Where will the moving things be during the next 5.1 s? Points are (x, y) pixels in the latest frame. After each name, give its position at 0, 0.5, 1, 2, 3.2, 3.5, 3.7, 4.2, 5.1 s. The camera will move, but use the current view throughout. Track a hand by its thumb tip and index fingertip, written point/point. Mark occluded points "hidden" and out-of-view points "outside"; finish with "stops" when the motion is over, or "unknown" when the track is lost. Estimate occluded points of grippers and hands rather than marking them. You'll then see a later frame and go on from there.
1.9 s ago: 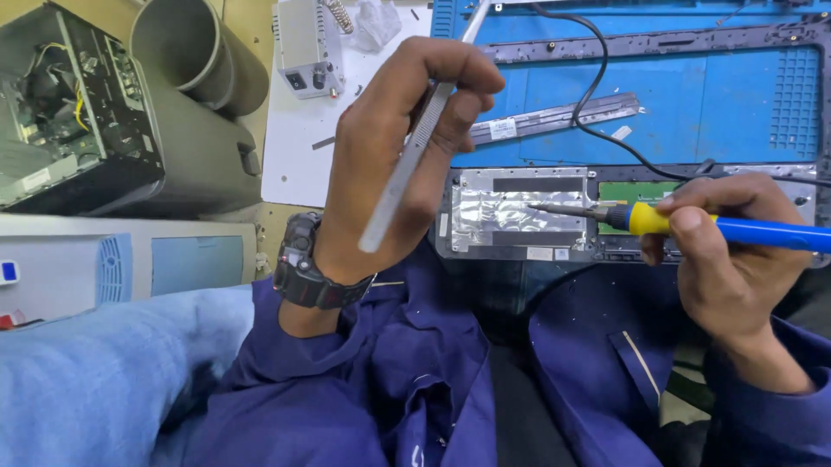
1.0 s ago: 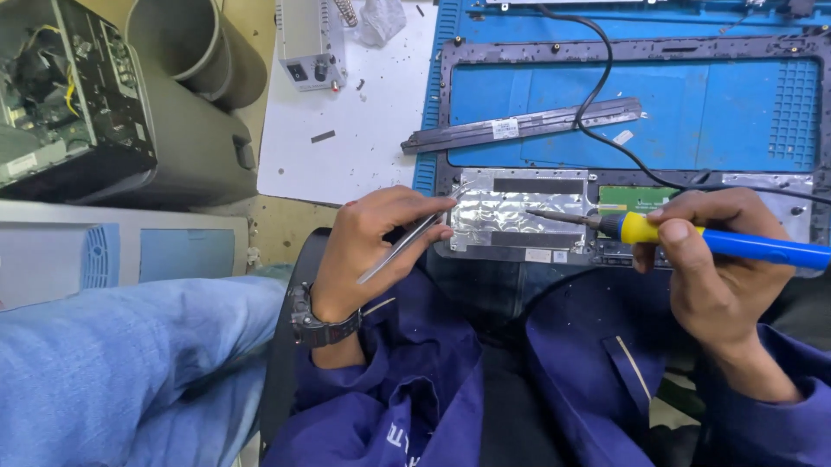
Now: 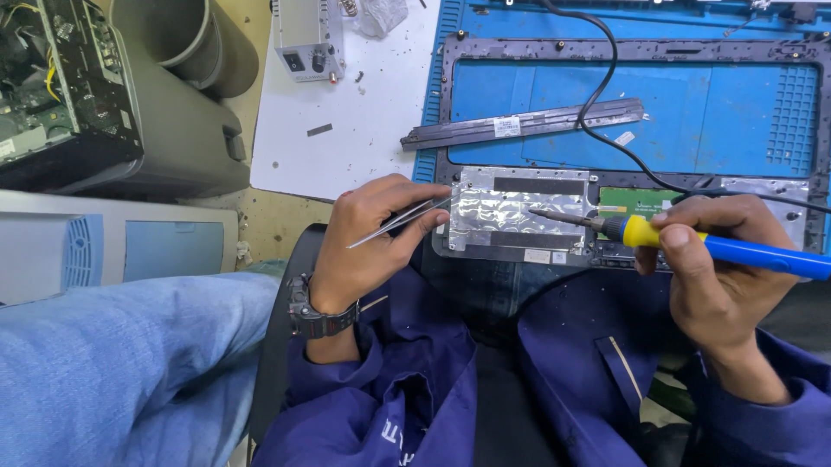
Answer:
metal tweezers: (401, 222) (392, 218) (395, 216) (434, 205) (557, 291) (569, 294) (566, 294) (597, 225) (578, 249)
blue and yellow soldering iron: (670, 237) (679, 231) (670, 231) (659, 215) (692, 223) (680, 224) (684, 227) (805, 205) (813, 196)
left hand: (449, 214)/(450, 194) (445, 207)/(447, 193) (446, 211)/(447, 190) (454, 192)/(469, 173) (587, 268)/(607, 270) (598, 271)/(617, 280) (595, 268)/(619, 276) (589, 244)/(592, 239) (556, 285)/(604, 281)
right hand: (671, 223)/(671, 224) (682, 234)/(682, 216) (672, 229)/(675, 216) (646, 238)/(644, 205) (612, 262)/(672, 240) (615, 266)/(670, 238) (617, 265)/(677, 236) (706, 201)/(807, 201) (709, 214)/(807, 199)

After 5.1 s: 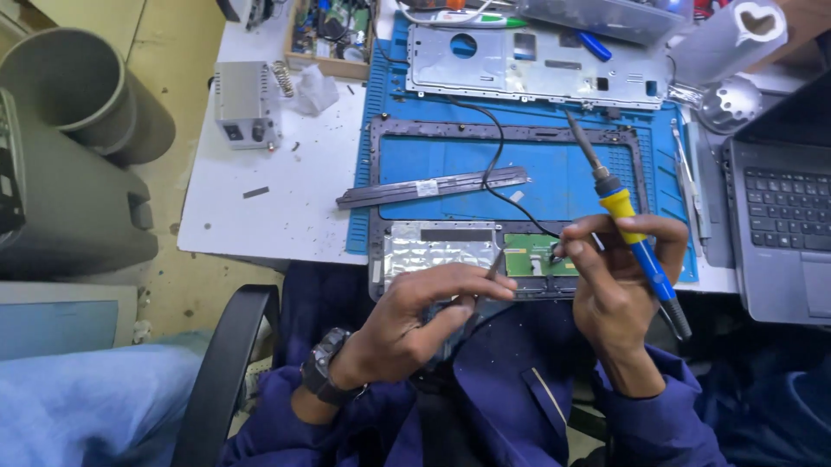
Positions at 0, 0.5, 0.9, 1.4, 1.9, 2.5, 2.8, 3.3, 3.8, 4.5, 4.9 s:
metal tweezers: (488, 275) (490, 285) (485, 272) (492, 273) (490, 274) (488, 277) (529, 252) (564, 239) (517, 248) (524, 257) (500, 261)
blue and yellow soldering iron: (627, 226) (626, 233) (612, 236) (598, 244) (590, 243) (592, 244) (627, 230) (674, 239) (631, 248) (608, 249) (596, 250)
left hand: (476, 307)/(509, 297) (490, 298)/(489, 280) (482, 278)/(484, 266) (485, 276)/(486, 268) (485, 278)/(486, 269) (485, 279)/(484, 270) (499, 250)/(502, 257) (534, 233)/(518, 237) (519, 245)/(506, 249) (485, 238)/(482, 264) (452, 253)/(461, 271)
right hand: (573, 243)/(624, 227) (570, 254)/(622, 236) (563, 259)/(609, 241) (557, 263)/(590, 251) (552, 261)/(583, 251) (552, 271)/(585, 251) (581, 253)/(622, 236) (600, 254)/(669, 246) (566, 266)/(627, 258) (557, 271)/(601, 257) (550, 273)/(591, 253)

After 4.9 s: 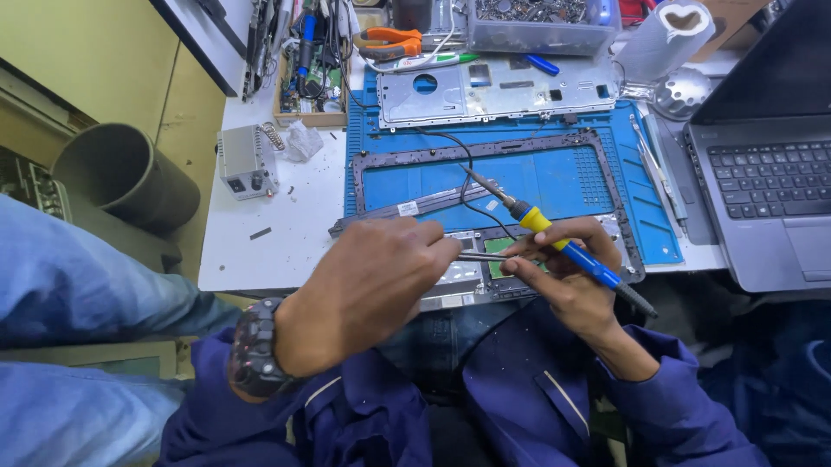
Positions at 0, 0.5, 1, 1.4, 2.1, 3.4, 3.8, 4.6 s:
metal tweezers: (460, 256) (430, 255) (273, 251) (302, 268) (302, 287) (315, 261) (300, 222) (335, 265)
blue and yellow soldering iron: (549, 235) (546, 238) (532, 228) (467, 249) (514, 242) (460, 269) (448, 252) (520, 224)
laptop palmrest frame with foil and green board: (493, 232) (493, 232) (493, 232) (493, 232) (497, 232) (518, 236) (508, 229) (510, 232)
left hand: (417, 254)/(427, 269) (472, 271)/(468, 247) (331, 242)/(332, 236) (344, 256)/(347, 253) (351, 280)/(354, 276) (361, 257)/(363, 254) (348, 218)/(349, 215) (374, 248)/(369, 239)
right hand: (513, 263)/(544, 238) (510, 269)/(541, 238) (523, 241)/(525, 235) (466, 261)/(453, 250) (511, 250)/(505, 233) (439, 325)/(440, 274) (426, 310)/(426, 256) (518, 232)/(516, 200)

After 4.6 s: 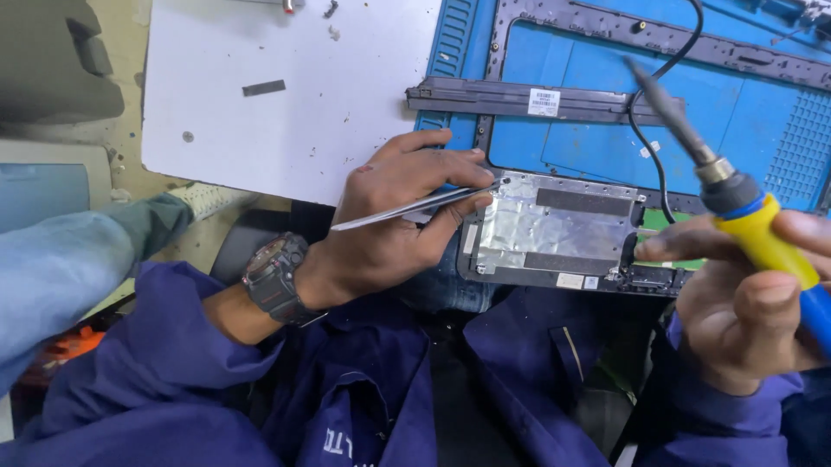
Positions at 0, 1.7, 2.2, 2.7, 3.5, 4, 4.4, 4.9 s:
metal tweezers: (413, 208) (408, 217) (409, 212) (407, 213) (404, 212) (393, 199) (398, 203) (400, 204)
blue and yellow soldering iron: (782, 262) hidden (690, 241) (711, 238) (687, 237) (682, 237) (691, 238) (686, 243)
left hand: (486, 197)/(488, 184) (476, 209)/(463, 200) (476, 205)/(458, 201) (476, 202)/(457, 199) (479, 200)/(458, 198) (478, 198)/(456, 197) (482, 202)/(462, 194) (489, 198)/(466, 189)

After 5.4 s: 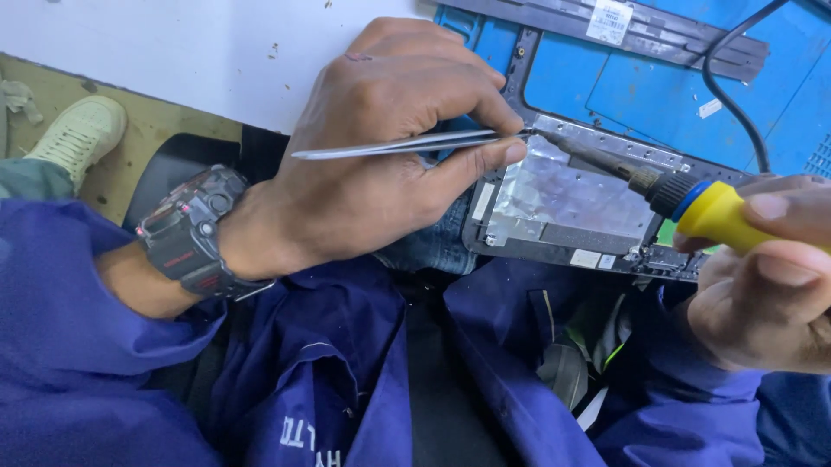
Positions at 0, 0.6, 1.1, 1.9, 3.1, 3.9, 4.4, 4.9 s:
metal tweezers: (408, 144) (409, 137) (413, 142) (416, 144) (422, 143) (423, 145) (424, 151) (430, 144)
blue and yellow soldering iron: (745, 226) (738, 205) (733, 195) (731, 196) (728, 202) (731, 203) (735, 206) (789, 216)
left hand: (530, 154)/(507, 139) (523, 152)/(507, 136) (527, 151)/(513, 131) (527, 152)/(518, 130) (529, 149)/(520, 128) (532, 152)/(522, 127) (533, 153)/(525, 131) (534, 150)/(537, 121)
right hand: (805, 262)/(762, 221) (799, 215)/(744, 185) (782, 191)/(737, 174) (771, 199)/(738, 172) (752, 195)/(696, 178) (752, 203)/(689, 185) (742, 197)/(722, 177) (754, 202)/(730, 185)

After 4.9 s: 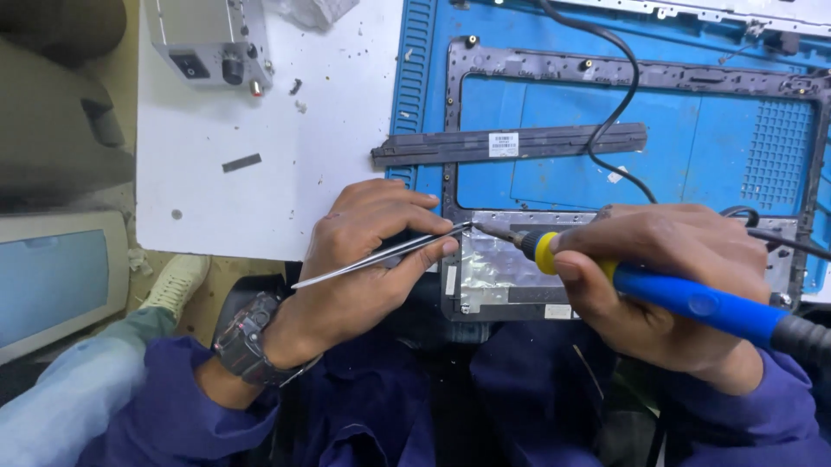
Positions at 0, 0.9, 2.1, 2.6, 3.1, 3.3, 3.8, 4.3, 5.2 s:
right hand: (557, 260)/(560, 248) (557, 260)/(561, 254) (558, 259)/(562, 252) (555, 257)/(563, 248) (560, 248)/(569, 243) (560, 241)/(571, 241) stops

